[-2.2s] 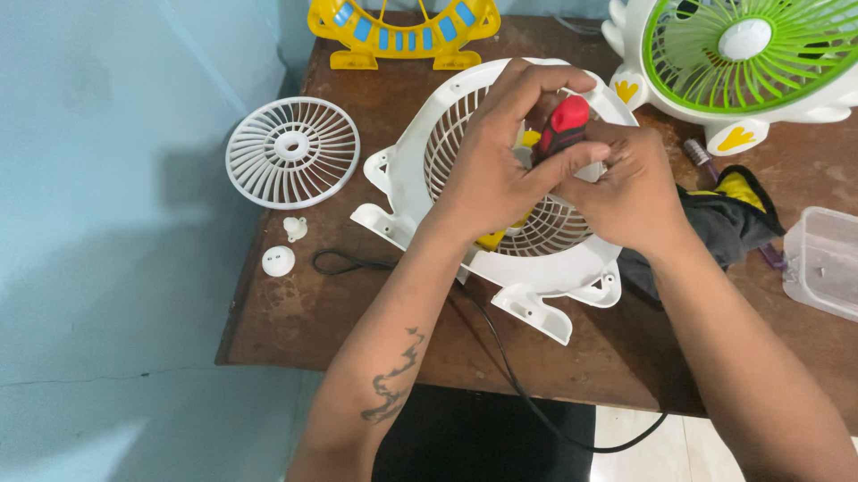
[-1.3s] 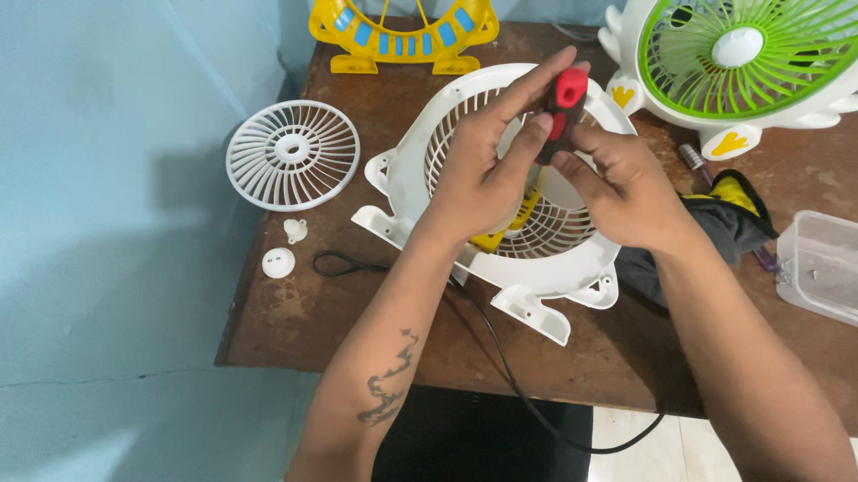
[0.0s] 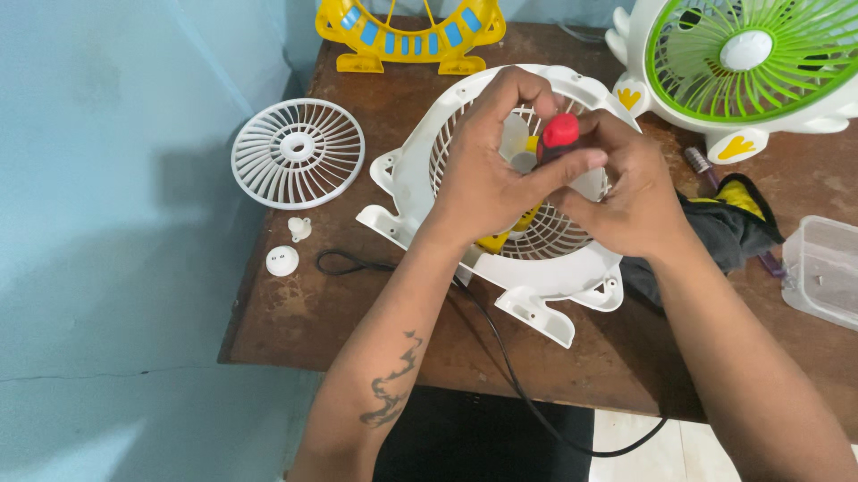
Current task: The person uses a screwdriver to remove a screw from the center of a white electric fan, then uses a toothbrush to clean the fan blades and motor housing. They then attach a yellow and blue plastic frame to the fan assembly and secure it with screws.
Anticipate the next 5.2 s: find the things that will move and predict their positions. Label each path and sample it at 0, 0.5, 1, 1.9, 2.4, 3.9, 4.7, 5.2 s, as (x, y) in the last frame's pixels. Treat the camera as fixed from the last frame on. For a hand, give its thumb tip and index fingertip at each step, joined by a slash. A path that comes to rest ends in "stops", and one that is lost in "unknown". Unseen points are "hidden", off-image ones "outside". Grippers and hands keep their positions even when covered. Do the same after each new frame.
red and black screwdriver: (556, 141) (562, 146) (567, 142) (651, 78) (658, 102) (689, 129) (613, 209) hidden
white fan housing with rear grille: (519, 185) (519, 185) (519, 185) (519, 185) (526, 183) (536, 185) (542, 178) (551, 184)
translucent fan blades with yellow motor mount: (524, 163) (524, 163) (524, 163) (539, 184) (554, 177) (535, 141) (550, 143) (558, 143)
left hand: (592, 158)/(551, 112) (591, 176)/(575, 114) (598, 167)/(567, 95) (538, 222)/(539, 145) (537, 204)/(549, 149) (509, 156)/(542, 109) (521, 146)/(527, 114) (534, 138)/(535, 111)
right hand: (560, 192)/(563, 151) (555, 194)/(571, 146) (546, 188)/(554, 148) (640, 107)/(630, 93) (618, 145)/(647, 122) (687, 136)/(671, 153) (676, 182)/(680, 168) (753, 270)/(765, 236)

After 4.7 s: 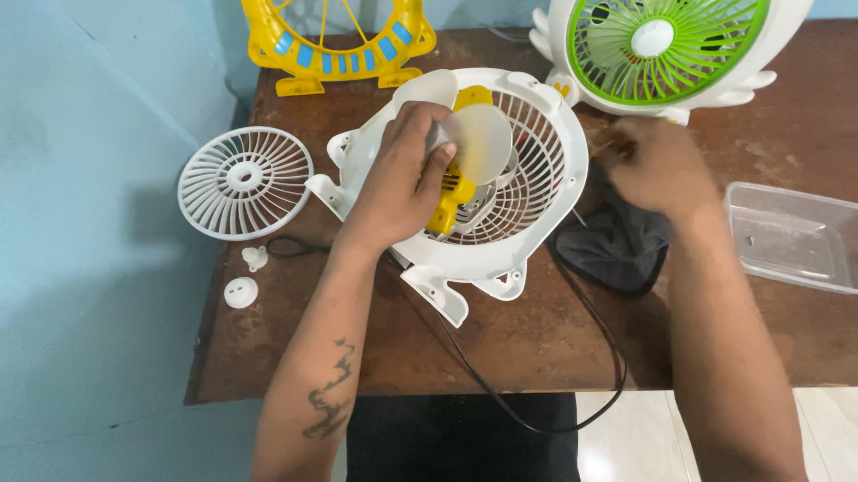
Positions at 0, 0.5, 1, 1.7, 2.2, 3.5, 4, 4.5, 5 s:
white fan housing with rear grille: (469, 177) (480, 181) (483, 169) (483, 169) (483, 169) (499, 173) (499, 186) stops
translucent fan blades with yellow motor mount: (456, 145) (462, 140) (483, 126) (491, 120) (497, 124) (462, 122) (465, 141) (463, 143) (471, 142)
purple toothbrush: (668, 194) (668, 194) (651, 170) (612, 116) (591, 143) (556, 178) (559, 150) (538, 186) (534, 183)
left hand: (446, 149)/(445, 117) (456, 139)/(454, 114) (480, 165)/(484, 137) (479, 168)/(498, 141) (487, 174)/(501, 144) (447, 124)/(450, 99) (456, 133)/(454, 112) (459, 128)/(448, 107) (472, 139)/(460, 111)
right hand: (613, 161)/(616, 147) (701, 235)/(709, 201) unknown

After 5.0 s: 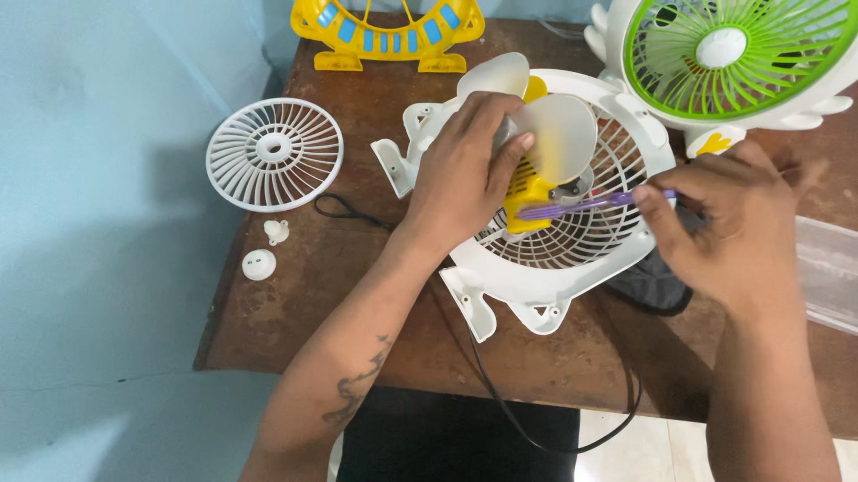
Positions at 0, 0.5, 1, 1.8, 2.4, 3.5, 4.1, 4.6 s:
translucent fan blades with yellow motor mount: (526, 141) (527, 144) (528, 147) (527, 146) (503, 126) (533, 150) (574, 159) (569, 188)
purple toothbrush: (610, 199) (575, 209) (568, 216) (645, 195) (579, 196) (695, 92) (736, 60) (709, 62)
left hand: (526, 137)/(518, 106) (531, 149)/(526, 118) (529, 149)/(524, 121) (520, 134)/(515, 111) (492, 108)/(486, 90) (533, 130)/(523, 115) (511, 181)/(604, 84) (534, 177)/(648, 131)
right hand: (631, 192)/(650, 192) (609, 207)/(630, 202) (606, 220)/(623, 211) (675, 181)/(704, 172) (591, 193)/(616, 178) (597, 193)/(667, 160) (640, 118)/(683, 124) (636, 129)/(677, 141)

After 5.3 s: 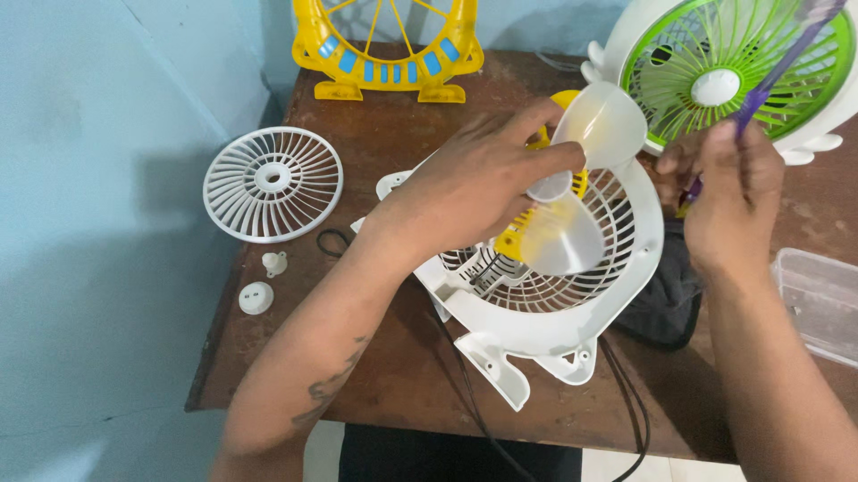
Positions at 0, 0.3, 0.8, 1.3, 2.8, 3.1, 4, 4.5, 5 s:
white fan housing with rear grille: (534, 230) (534, 230) (534, 230) (534, 230) (516, 195) (518, 200) (499, 219) stops
translucent fan blades with yellow motor mount: (552, 187) (547, 191) (529, 187) (520, 185) (510, 201) (514, 202) (504, 204) (493, 205) (496, 209)
purple toothbrush: (755, 98) (689, 143) (715, 131) (652, 165) (599, 160) (590, 180) (655, 129) stops
left hand: (530, 200)/(578, 164) (510, 203)/(554, 186) (487, 202)/(532, 182) (491, 204)/(524, 174) (494, 221)/(519, 173) (494, 220)/(521, 175) (482, 218)/(513, 181) (470, 218)/(503, 184) (474, 223)/(505, 191)
right hand: (728, 124)/(699, 147) (712, 139)/(710, 163) (712, 144)/(732, 150) (680, 171)/(709, 165) (617, 150)/(642, 134) (624, 163)/(644, 154) (603, 205)/(612, 179) (598, 205)/(611, 185) (599, 205)/(613, 187)

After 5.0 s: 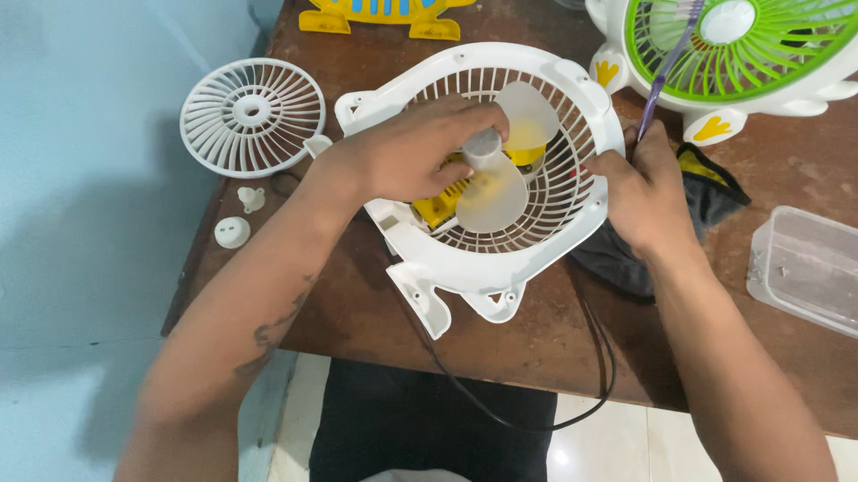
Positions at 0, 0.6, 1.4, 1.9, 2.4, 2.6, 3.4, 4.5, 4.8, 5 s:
white fan housing with rear grille: (492, 167) (489, 167) (518, 165) (572, 149) (567, 141) stops
translucent fan blades with yellow motor mount: (488, 158) (492, 164) (554, 142) stops
purple toothbrush: (658, 83) (667, 80) (687, 182) hidden hidden hidden hidden hidden hidden hidden
yellow and blue plastic fan frame: (382, 8) (382, 8) (382, 8) (382, 8) (382, 8) outside outside (386, 232) (394, 194) (440, 151)
round white fan grille: (252, 115) (252, 115) (252, 115) (252, 115) (252, 115) (257, 123) (310, 112) (282, 113) stops
left hand: (465, 174)/(499, 139) (474, 183)/(510, 143) (485, 273)/(446, 202) (530, 276)/(514, 201) (280, 165)/(261, 135) (249, 104)/(214, 75) (306, 108)/(269, 63) (244, 210)/(246, 189) (257, 214)/(251, 194) (250, 210)/(238, 191)
right hand: (596, 161)/(612, 142) (595, 152)/(621, 132) (678, 201)/(699, 169) (548, 254)/(595, 206) (296, 65)/(323, 27) (305, 25)/outside (314, 12)/outside (471, 350)/(478, 290) (486, 293)/(500, 246) (507, 272)/(527, 236)

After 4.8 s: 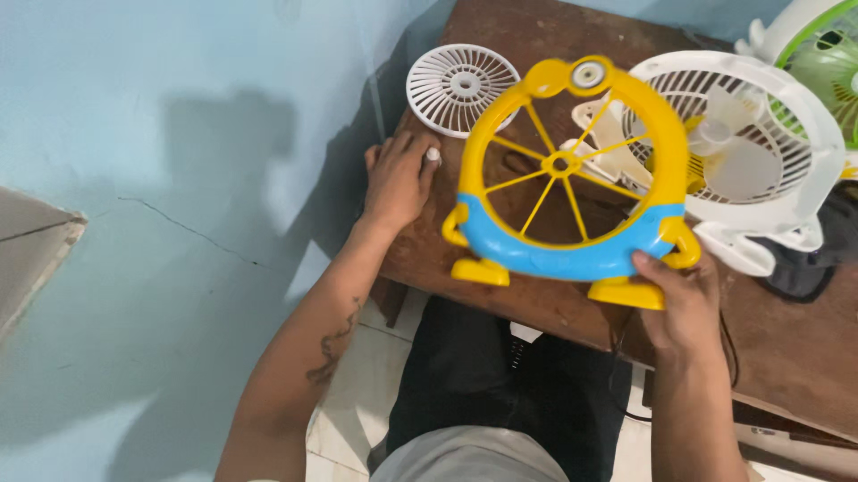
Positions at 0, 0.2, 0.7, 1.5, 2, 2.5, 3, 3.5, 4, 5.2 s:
yellow and blue plastic fan frame: (562, 166) (620, 134) (504, 252) (548, 234) (545, 230) (545, 228) (546, 228) (540, 232) stops
small white plastic hub with tabs: (432, 155) (436, 152) (484, 232) (553, 228) (548, 224) (543, 222) (544, 220) (555, 229) (555, 229) (539, 220)
left hand: (431, 163)/(434, 145) (434, 157)/(434, 138) (477, 240)/(483, 217) (546, 228)/(560, 213) (545, 234)/(549, 217) (545, 232)/(542, 216) (544, 234)/(542, 218) (755, 343)/(805, 281) (833, 362)/outside (537, 229)/(537, 207)
right hand: (637, 257)/(654, 221) (663, 241)/(685, 215) (590, 331)/(595, 297) (613, 317)/(644, 293) (597, 296)/(622, 269) (596, 296)/(621, 268) (597, 294)/(625, 266) (832, 330)/(847, 312) outside (569, 229)/(566, 215)

